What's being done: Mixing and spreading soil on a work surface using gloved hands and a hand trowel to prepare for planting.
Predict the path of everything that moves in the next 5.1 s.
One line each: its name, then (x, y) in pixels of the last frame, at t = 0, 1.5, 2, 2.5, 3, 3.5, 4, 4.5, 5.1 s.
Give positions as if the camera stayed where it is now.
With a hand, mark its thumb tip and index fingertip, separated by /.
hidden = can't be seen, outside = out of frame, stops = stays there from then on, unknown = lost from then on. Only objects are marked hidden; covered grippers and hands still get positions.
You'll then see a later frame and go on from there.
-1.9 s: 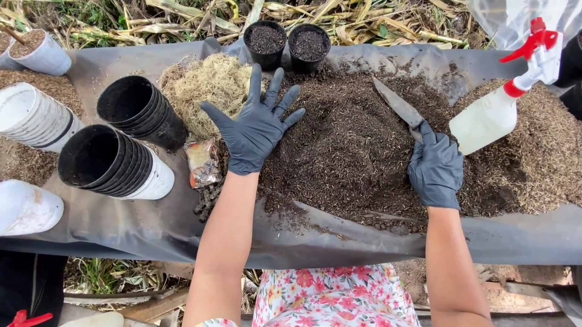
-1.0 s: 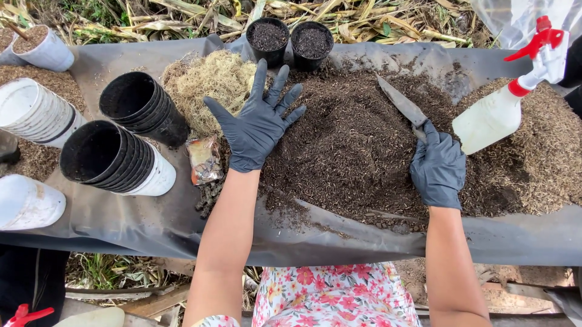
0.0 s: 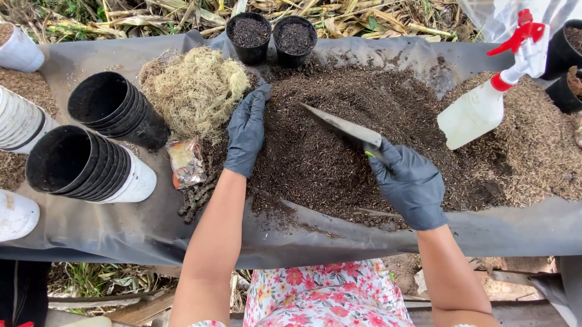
metal hand trowel with green handle: (362, 136) (350, 178) (387, 189) (369, 159) (401, 139) (329, 177) (400, 78) (401, 96) (419, 151)
left hand: (265, 97)/(271, 86) (264, 104)/(265, 96) (266, 100)/(272, 93) (265, 95)/(271, 89) (268, 97)/(272, 91) (252, 92)/(257, 84) (301, 120)/(284, 86) (300, 117)/(298, 91) (293, 136)/(303, 118)
right hand: (372, 158)/(379, 158) (370, 195)/(369, 179) (412, 202)/(406, 190) (395, 167)/(388, 152) (413, 158)/(418, 144) (360, 190)/(356, 173) (409, 110)/(413, 101) (421, 115)/(415, 98) (431, 179)/(432, 156)

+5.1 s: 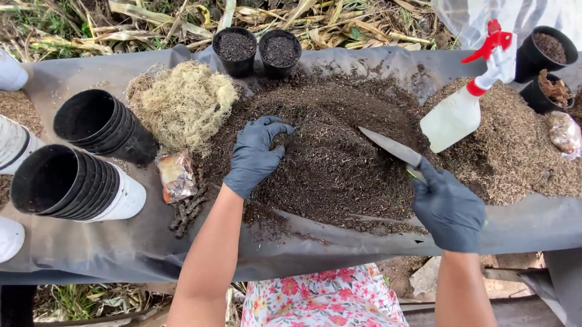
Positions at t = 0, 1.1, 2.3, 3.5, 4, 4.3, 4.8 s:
metal hand trowel with green handle: (406, 155) (371, 161) (319, 183) (434, 152) (413, 112) (368, 77) (342, 84)
left hand: (283, 145)/(293, 127) (253, 119)/(254, 103) (231, 108)/(239, 99) (262, 149)/(249, 123) (285, 130)/(273, 100) (272, 129)/(258, 103) (268, 127)/(257, 103)
right hand: (419, 182)/(419, 160) (391, 181)/(387, 164) (343, 190)/(335, 172) (440, 187)/(452, 166) (414, 141)/(429, 128) (377, 95)/(383, 86) (358, 95)/(352, 86)

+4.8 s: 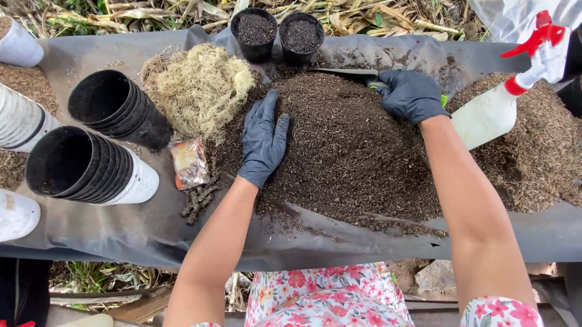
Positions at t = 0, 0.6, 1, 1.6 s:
metal hand trowel with green handle: (366, 75) (397, 112) (410, 141) (414, 140)
left hand: (285, 118)/(275, 92) (302, 129)/(294, 95) (294, 142)/(304, 124) (288, 128)/(290, 102)
right hand: (382, 88)/(376, 78) (411, 128)/(417, 113) (439, 160)/(439, 150) (426, 160)/(429, 146)

